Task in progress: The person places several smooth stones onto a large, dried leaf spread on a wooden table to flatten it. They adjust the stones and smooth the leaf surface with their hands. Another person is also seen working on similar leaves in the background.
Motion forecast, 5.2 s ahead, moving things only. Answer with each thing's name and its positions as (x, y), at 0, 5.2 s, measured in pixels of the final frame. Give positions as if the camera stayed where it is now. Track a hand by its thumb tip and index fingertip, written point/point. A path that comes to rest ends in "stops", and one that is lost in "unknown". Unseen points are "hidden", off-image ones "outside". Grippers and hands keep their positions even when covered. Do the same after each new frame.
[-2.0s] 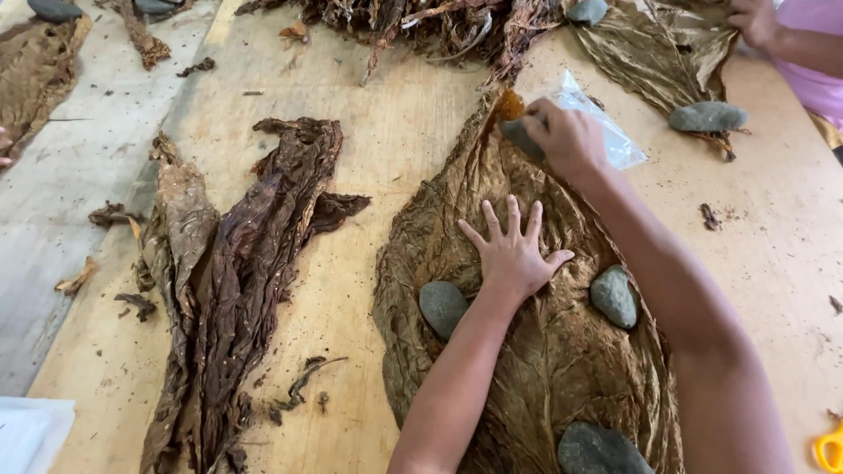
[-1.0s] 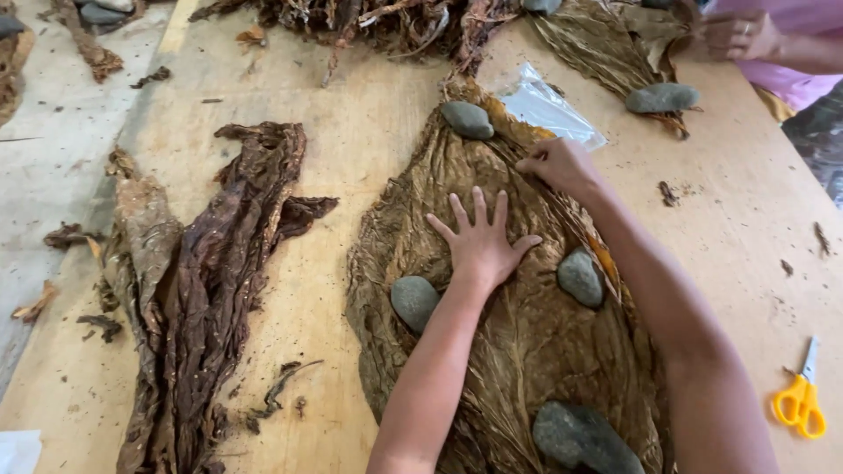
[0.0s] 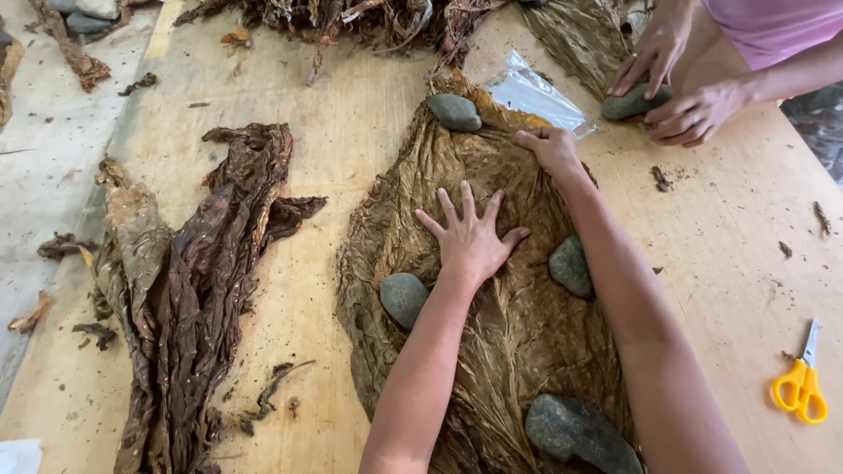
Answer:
large broad dried tobacco leaf: (490, 295) (502, 328)
right hand: (509, 137)/(518, 142) (619, 402)/(628, 367)

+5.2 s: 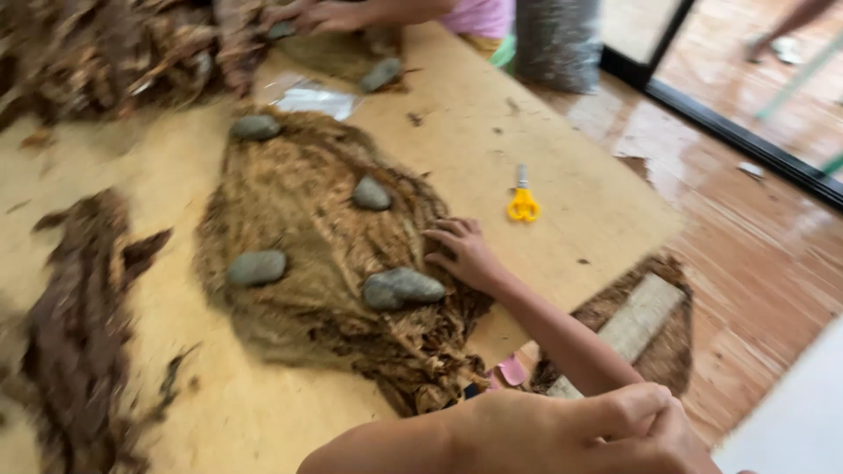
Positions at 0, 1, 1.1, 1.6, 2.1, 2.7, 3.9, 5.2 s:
small grey oval stone: (254, 128) (254, 128) (254, 128) (254, 128) (254, 128) (254, 128) (249, 122) (274, 122)
left hand: (512, 352)/(656, 418) (379, 284)/(374, 258) (377, 283)/(371, 257) (375, 283)/(366, 258) (378, 287)/(368, 260) (377, 285)/(368, 259) stops
right hand: (427, 256)/(422, 232) (324, 148)/(319, 148) (317, 139)/(314, 139) (316, 131)/(324, 135) (320, 127)/(330, 132) (335, 121)/(346, 128) (266, 135)/(272, 112) (294, 133)/(305, 125)

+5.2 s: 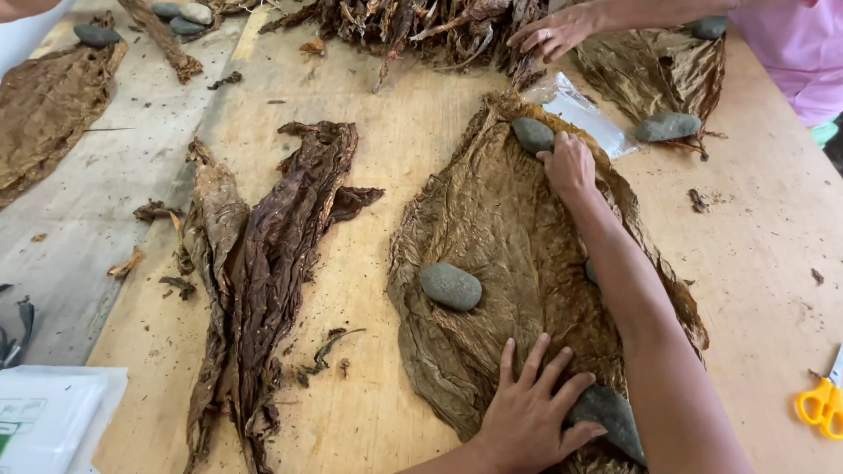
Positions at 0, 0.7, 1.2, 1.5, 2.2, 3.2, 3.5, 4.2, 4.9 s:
light brown dried tobacco leaf: (215, 244) (215, 244) (215, 244) (215, 244) (215, 244) (215, 244) (215, 244) (217, 250) (208, 271)
left hand: (601, 429)/(593, 375) (609, 432)/(594, 378) (616, 448)/(598, 379) (608, 444)/(588, 381) outside outside outside (221, 368)/(192, 350) (201, 381)/(220, 356)
right hand: (541, 151)/(558, 148) (569, 202)/(570, 173) (657, 287)/(655, 275) (676, 445)/(672, 410) outside/(646, 449) outside outside outside/(579, 452) (573, 452)/(572, 402)

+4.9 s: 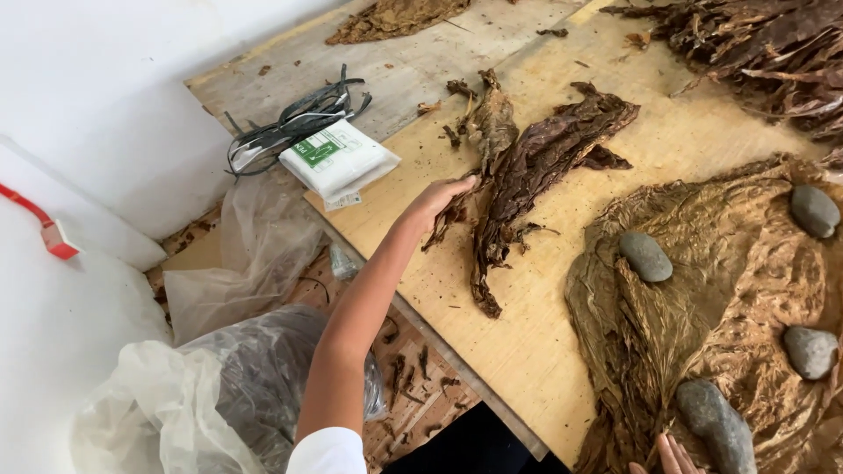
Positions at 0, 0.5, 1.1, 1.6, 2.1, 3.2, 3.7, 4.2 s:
light brown dried tobacco leaf: (487, 138) (483, 202) (472, 271) (455, 307) (431, 326) (397, 350) (371, 388) (413, 338)
left hand: (477, 179)/(476, 182) (471, 202)/(478, 177) (415, 421)/(426, 380) outside/(408, 456) (413, 370)/(411, 347) (350, 351)/(372, 335) (372, 332)/(381, 321) (334, 327)/(332, 316)
right hand: (631, 462)/(660, 431) outside/(669, 451) (449, 406)/(469, 369) (443, 378)/(472, 349) (430, 397)/(444, 348) (437, 354)/(445, 348) (413, 353)/(410, 351) (499, 345)/(505, 346)

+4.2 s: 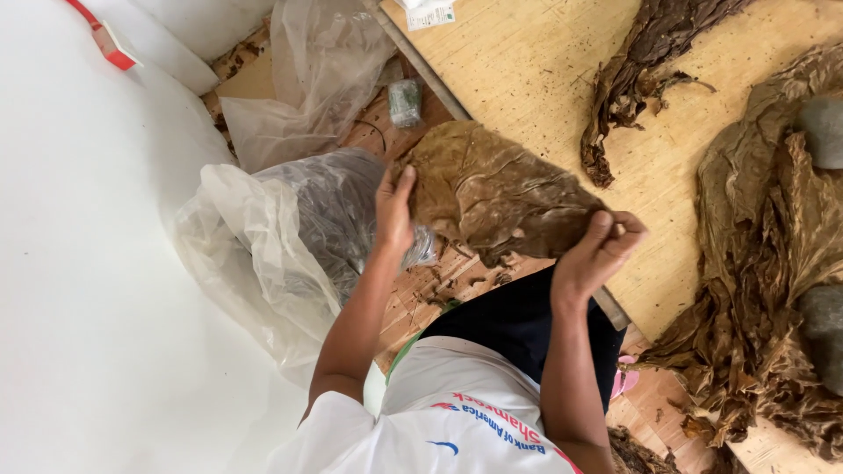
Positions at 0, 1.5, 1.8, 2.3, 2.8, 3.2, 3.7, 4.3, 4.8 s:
light brown dried tobacco leaf: (494, 195) (444, 236) (454, 254) (482, 248) (487, 248) (486, 262) (499, 253) (519, 247) (547, 186)
left hand: (413, 171)/(411, 159) (373, 202)/(392, 197) (434, 243)/(438, 237) (477, 236)/(484, 221) (460, 230)/(468, 223) (478, 233)/(478, 229) (474, 226)/(476, 225) (495, 253)/(487, 240) (454, 218)/(460, 202)
right hand: (606, 215)/(614, 216) (510, 251)/(505, 225) (502, 257)/(505, 237) (497, 242)/(506, 240) (544, 250)/(538, 228) (517, 237)/(512, 245) (541, 232)/(545, 234) (561, 216)/(548, 213) (617, 191)/(693, 143)

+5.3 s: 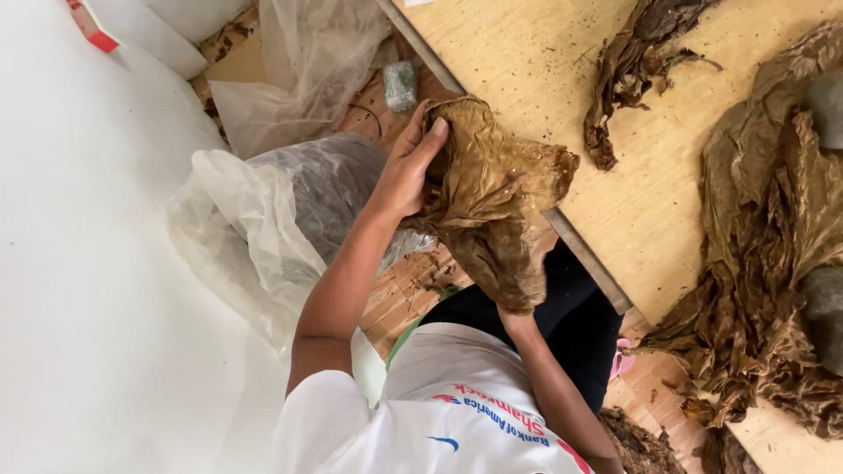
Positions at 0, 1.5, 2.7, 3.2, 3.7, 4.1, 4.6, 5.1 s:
light brown dried tobacco leaf: (494, 191) (513, 149) (565, 191) outside outside outside outside outside
left hand: (433, 125)/(423, 99) (364, 109)/(397, 90) (399, 118)/(394, 91) (805, 24)/outside outside (817, 125)/(812, 74) (830, 133)/outside outside
right hand: (484, 265)/(515, 236) (646, 200)/(633, 198) (726, 298)/(751, 281) outside unknown

